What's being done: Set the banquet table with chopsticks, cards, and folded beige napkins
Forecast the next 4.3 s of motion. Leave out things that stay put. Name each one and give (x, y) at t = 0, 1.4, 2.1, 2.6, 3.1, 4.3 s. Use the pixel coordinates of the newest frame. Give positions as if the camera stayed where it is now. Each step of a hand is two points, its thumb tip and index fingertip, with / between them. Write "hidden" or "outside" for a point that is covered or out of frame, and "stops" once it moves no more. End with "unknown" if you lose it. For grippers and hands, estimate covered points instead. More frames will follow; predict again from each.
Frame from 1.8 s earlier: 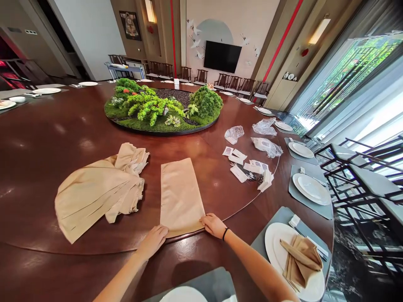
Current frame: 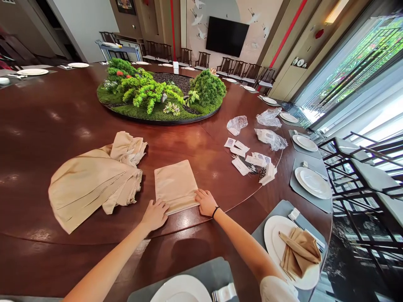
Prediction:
beige cloth napkin: (176, 187) (173, 191) (171, 203) (171, 201) (159, 217) (169, 224)
left hand: (166, 214)/(169, 209) (158, 211)/(163, 204) (162, 216)/(162, 209) (155, 213)/(163, 207) (155, 221)/(152, 199) (158, 231)/(163, 217)
right hand: (199, 206)/(194, 200) (193, 199)/(190, 198) (192, 198)/(188, 195) (188, 195)/(186, 195) (172, 221)/(170, 217) (177, 224)/(173, 226)

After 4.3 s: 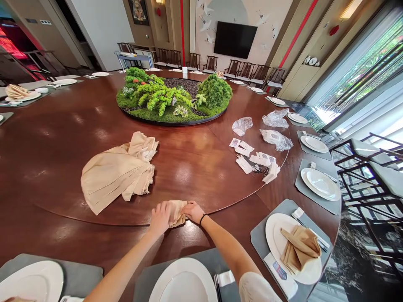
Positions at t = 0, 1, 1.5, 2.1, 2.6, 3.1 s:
beige cloth napkin: (177, 212) (174, 208) (176, 212) (185, 274) outside outside
left hand: (167, 217)/(172, 206) (174, 214)/(176, 213) (177, 216)/(171, 213) (185, 283)/(190, 280) outside outside
right hand: (184, 213)/(181, 214) (178, 204)/(178, 207) (199, 246)/(197, 239) (188, 298)/(196, 283) outside outside

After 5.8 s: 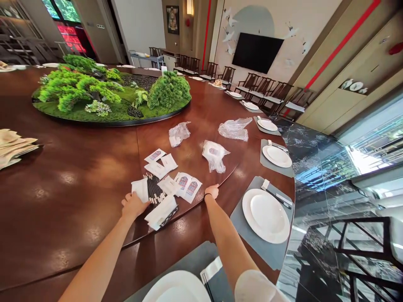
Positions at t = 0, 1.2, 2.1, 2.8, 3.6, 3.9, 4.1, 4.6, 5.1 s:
white printed card packet: (140, 190) outside outside outside outside outside outside outside outside
white printed card packet: hidden (217, 146) (258, 279) (259, 264) (246, 272) (265, 256) (264, 258) (265, 254) (275, 254)
left hand: (150, 199)/(136, 193) outside outside outside outside outside outside outside (271, 259)/(257, 243)

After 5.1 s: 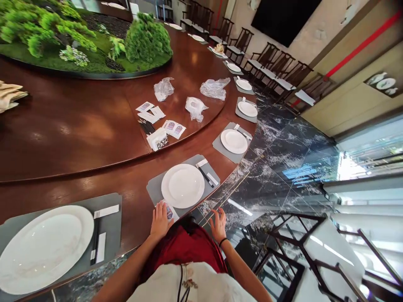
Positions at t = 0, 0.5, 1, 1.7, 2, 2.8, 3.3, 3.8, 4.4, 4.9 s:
white printed card packet: (167, 212) (169, 211) (165, 204) stops
white printed card packet: (178, 131) (178, 131) (178, 134) (199, 156) (221, 157) (222, 162) (225, 159) (230, 154) stops
large round wooden turntable: (82, 96) (82, 96) (82, 96) (82, 96) (82, 96) (82, 96) (82, 96) (140, 79) (129, 80) (125, 80)
left hand: (172, 217)/(166, 203) (168, 214)/(163, 200) (147, 175)/(137, 167) (196, 149)/(196, 151) (220, 150)/(219, 153) (222, 156)/(220, 154) (224, 160)/(224, 158) (136, 165)/(134, 165) (129, 149)/(126, 143) (158, 141)/(156, 134)
right hand: (212, 219)/(212, 209) (189, 160)/(187, 155) (186, 135)/(180, 128) (203, 158)/(203, 153) (229, 155)/(230, 159) (232, 163)/(233, 162) (233, 155)/(235, 151) (193, 120)/(186, 126) (204, 122)/(202, 125) unknown

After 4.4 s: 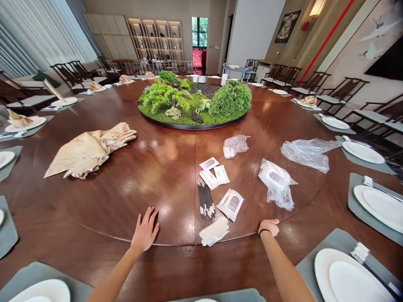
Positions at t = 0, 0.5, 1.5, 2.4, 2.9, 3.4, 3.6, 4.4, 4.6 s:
beige cloth napkin: (85, 151) (85, 151) (121, 173) outside hidden hidden hidden hidden hidden
large round wooden turntable: (192, 144) (189, 146) (194, 147) (171, 170) stops
left hand: (157, 223)/(159, 211) (194, 226)/(195, 213) (129, 178)/(122, 172) (154, 228)/(155, 225) outside unknown

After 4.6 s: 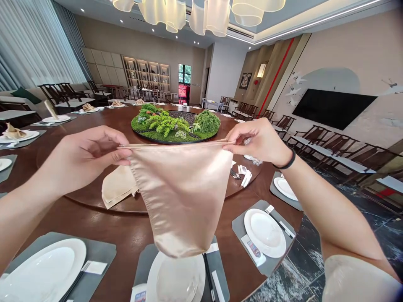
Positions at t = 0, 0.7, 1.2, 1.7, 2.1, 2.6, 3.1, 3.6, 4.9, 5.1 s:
beige cloth napkin: (183, 193) (192, 142) (183, 180) (183, 191) (183, 187) (183, 187) (183, 188) (183, 186) (182, 188) (183, 185)
left hand: (132, 151)/(129, 146) (175, 136)/(176, 135) (168, 200)/(170, 202) (175, 171)/(174, 172) (176, 167)/(174, 169) (177, 167)/(174, 168) (173, 165)/(172, 168) (172, 165)/(170, 164) (171, 218)/(178, 211) (170, 212)/(174, 210)
right hand: (226, 148)/(230, 145) (212, 132)/(208, 131) (197, 198)/(196, 199) (200, 171)/(198, 169) (192, 165)/(191, 165) (190, 158)/(193, 160) (192, 159)/(192, 160) (189, 162)/(187, 159) (195, 210)/(189, 208) (199, 203)/(194, 204)

